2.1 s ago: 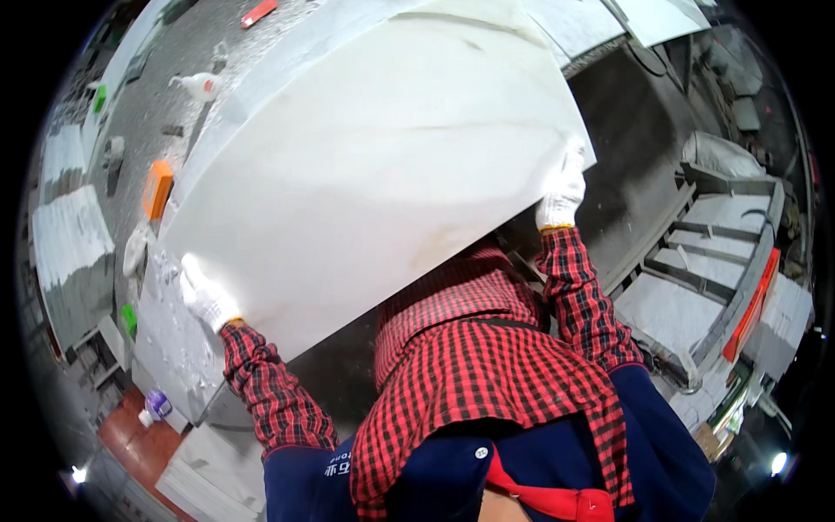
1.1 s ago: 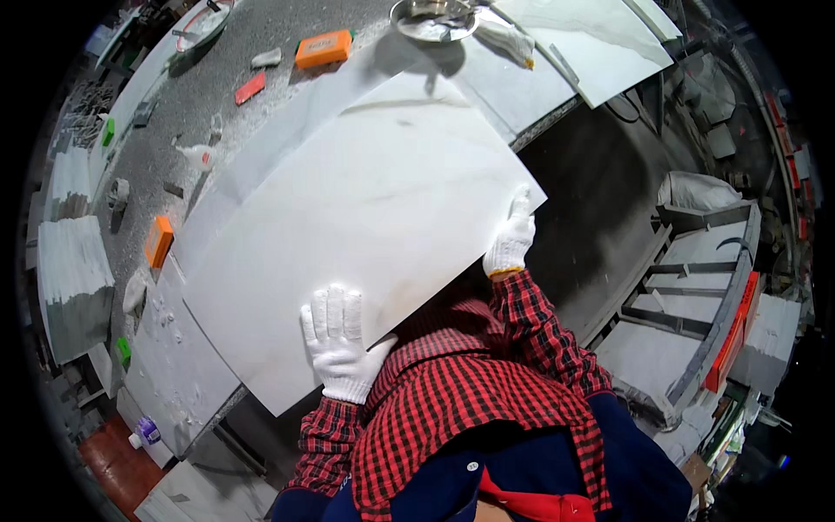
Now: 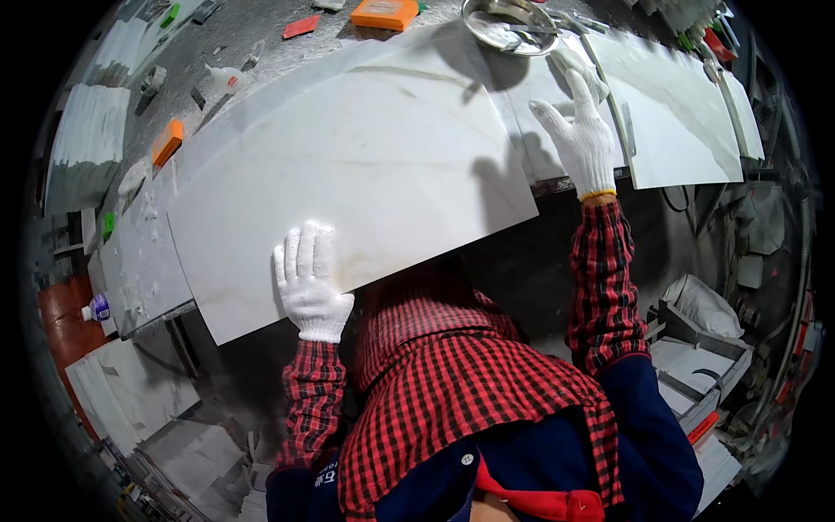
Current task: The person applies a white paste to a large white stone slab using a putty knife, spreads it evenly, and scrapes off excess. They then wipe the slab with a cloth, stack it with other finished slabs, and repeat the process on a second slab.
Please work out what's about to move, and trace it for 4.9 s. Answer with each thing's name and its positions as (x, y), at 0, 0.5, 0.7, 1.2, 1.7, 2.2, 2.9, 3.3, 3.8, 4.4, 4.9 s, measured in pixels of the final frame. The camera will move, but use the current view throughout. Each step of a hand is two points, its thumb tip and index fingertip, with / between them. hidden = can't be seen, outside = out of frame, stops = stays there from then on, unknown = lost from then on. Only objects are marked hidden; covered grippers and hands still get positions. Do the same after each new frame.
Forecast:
large white marble slab: (346, 176) (346, 176) (346, 176) (346, 176) (346, 176) (346, 176) (346, 176) (346, 176) (346, 176) (320, 152) (314, 162)
flat metal scraper blade: (518, 47) (518, 47) (509, 47) (524, 41) (534, 39) (532, 48) (460, 222) (425, 239) (462, 203) (420, 193) (384, 212)
left hand: (338, 265)/(323, 227) (337, 268)/(323, 232) (333, 274)/(322, 234) (336, 273)/(324, 234) (336, 273)/(322, 236) (334, 271)/(320, 236) (332, 264)/(323, 228) (331, 266)/(324, 228) (331, 269)/(328, 231) (334, 267)/(308, 202) (337, 263)/(308, 197)
right hand: (534, 104)/(566, 78) (508, 69)/(537, 39) (495, 57)/(509, 37) (517, 50)/(533, 44) (558, 51)/(549, 44) (559, 61)/(548, 55) (491, 231)/(479, 222) (454, 256)/(445, 233) (487, 225)/(482, 207) (447, 218)/(442, 195) (420, 222)/(402, 205)

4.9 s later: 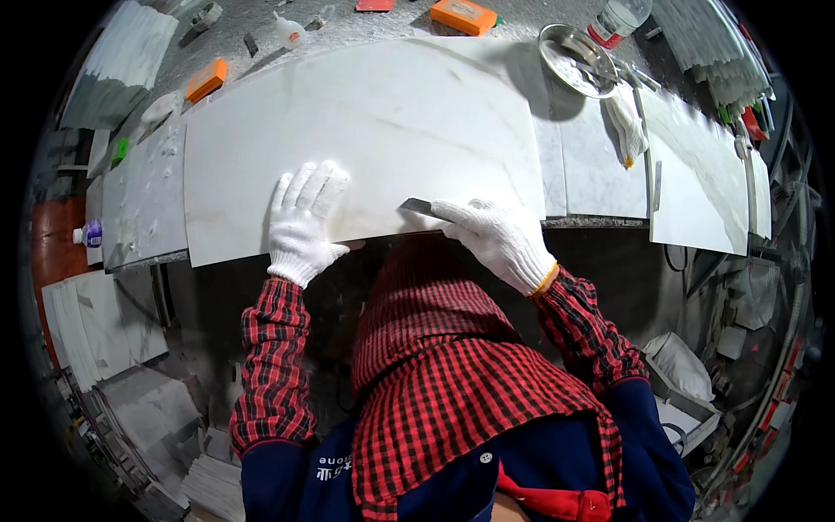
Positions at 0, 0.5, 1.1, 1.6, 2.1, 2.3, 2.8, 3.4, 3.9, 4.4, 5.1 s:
flat metal scraper blade: (423, 207) (447, 197) (485, 119) (478, 115) (477, 114) (476, 114) (477, 115) (475, 114) (476, 113) (476, 114) (483, 121)
small white glue bottle with red label: (290, 33) (290, 33) (290, 33) (266, 45) (336, 238) (378, 261) (402, 257) (401, 254) (399, 254) (334, 190) (310, 28)
left hand: (352, 246)/(343, 173) (357, 249)/(345, 175) (294, 69)/(261, 61) (276, 52)/(267, 58) (335, 248)/(329, 232) (372, 269)/(368, 258) (388, 262)/(389, 257) (388, 260)/(388, 256) (385, 257)/(389, 256) (327, 204)/(324, 184) (313, 44)/(299, 41)
right hand: (453, 225)/(439, 204) (486, 213)/(466, 195) (497, 143)/(499, 123) (491, 140)/(496, 124) (490, 140)/(493, 119) (488, 138)/(489, 118) (491, 139)/(492, 120) (489, 137)/(490, 118) (489, 137)/(490, 119) (490, 139)/(493, 120) (504, 144)/(508, 119)

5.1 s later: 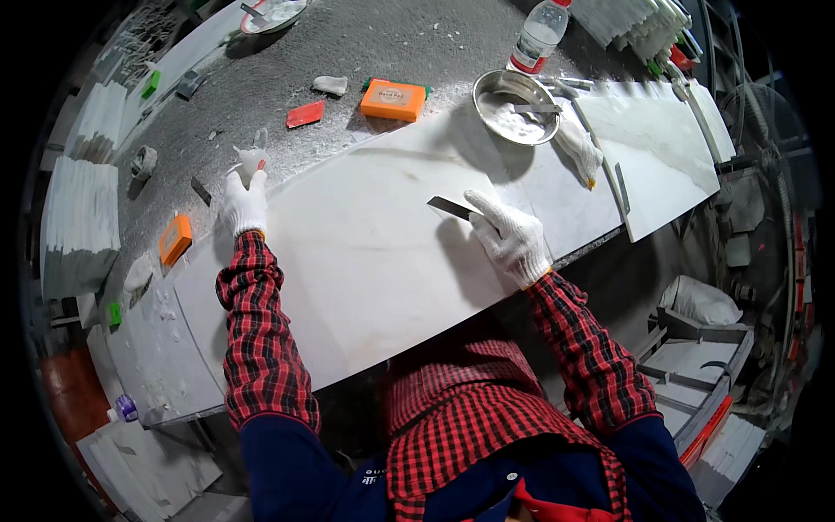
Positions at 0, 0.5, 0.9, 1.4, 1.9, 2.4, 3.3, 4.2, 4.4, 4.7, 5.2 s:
flat metal scraper blade: (451, 207) (450, 206) (491, 173) (525, 131) (526, 126) (531, 125) (442, 219) stops
left hand: (261, 172)/(245, 170) (256, 185)/(224, 168) (305, 339)/(271, 325) (405, 337)/(351, 330) (411, 333)/(350, 327) (415, 334)/(354, 328) (432, 326)/(371, 306) (496, 297)/(460, 259) (457, 312)/(422, 275) (467, 308)/(428, 268) (417, 336)/(363, 283)
right hand: (477, 222)/(473, 197) (475, 218)/(471, 195) (522, 201)/(507, 173) (543, 129)/(529, 127) (550, 128)/(533, 121) (556, 129)/(539, 124) (474, 226)/(459, 212) (468, 224)/(458, 209) (470, 225)/(459, 210) (467, 225)/(458, 210) (464, 230)/(455, 211)

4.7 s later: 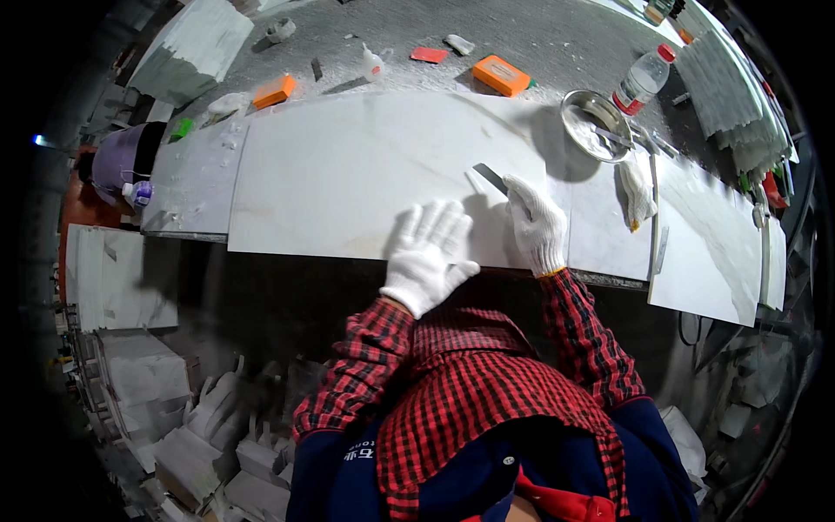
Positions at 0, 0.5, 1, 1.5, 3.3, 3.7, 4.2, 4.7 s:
flat metal scraper blade: (492, 177) (493, 179) (452, 220) (438, 225) (449, 233) (445, 232) (435, 229) (359, 255)
left hand: (474, 265)/(462, 213) (419, 268)/(403, 195) (414, 275)/(402, 198) (413, 264)/(426, 208) (339, 224)/(327, 187) (336, 211)/(331, 179) (337, 213)/(331, 182) (371, 258)/(347, 204)
right hand: (512, 195)/(511, 178) (507, 198)/(509, 182) (475, 231)/(469, 223) (459, 242)/(450, 221) (454, 260)/(460, 233) (448, 263)/(455, 233) (445, 261)/(448, 234) (372, 286)/(374, 261)

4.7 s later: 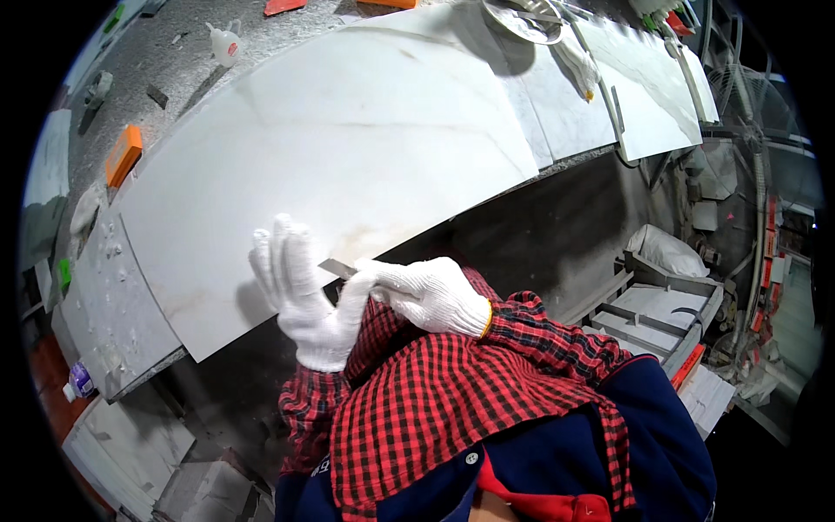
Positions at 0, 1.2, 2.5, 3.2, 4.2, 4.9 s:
flat metal scraper blade: (341, 270) (399, 186) (411, 202) (416, 199) (393, 201) (366, 213)
left hand: (362, 268)/(298, 228) (262, 246)/(228, 219) (346, 293)/(295, 272) (341, 252)/(270, 221) (249, 270)/(229, 229) (258, 243)/(261, 189)
right hand: (377, 294)/(361, 266) (429, 218)/(409, 180) (439, 231)/(419, 193) (445, 220)/(425, 195) (427, 193)/(410, 193) (391, 192)/(389, 199)

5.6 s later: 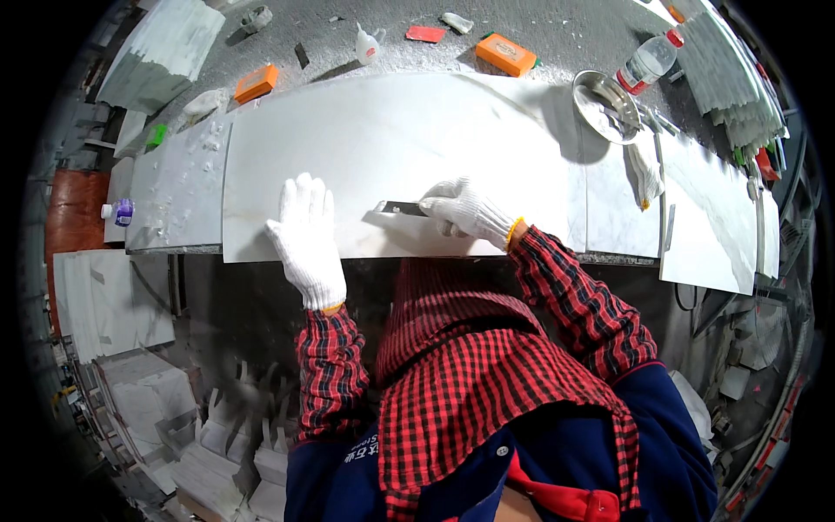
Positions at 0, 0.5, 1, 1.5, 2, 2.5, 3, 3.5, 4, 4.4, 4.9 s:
flat metal scraper blade: (403, 209) (607, 125) (539, 149) (418, 211) (404, 210) (600, 137) (557, 143) (437, 220) (429, 223) (457, 214) (443, 218)
left hand: (262, 221)/(288, 182) (353, 258)/(324, 232) (428, 253)/(374, 212) (421, 250)/(363, 209) (412, 245)/(354, 203) (494, 253)/(469, 197) (349, 250)/(308, 233) (424, 261)/(419, 230) (450, 248)/(463, 234) (481, 237)/(494, 235) (463, 251)/(471, 240)
right hand: (424, 204)/(422, 213) (621, 139)/(612, 144) (570, 156)/(563, 161) (444, 200)/(445, 209) (429, 201)/(428, 208) (622, 148)/(611, 153) (584, 164)/(576, 157) (470, 216)/(461, 217) (464, 249)/(453, 221) (603, 180)/(603, 152) (621, 113)/(624, 108)

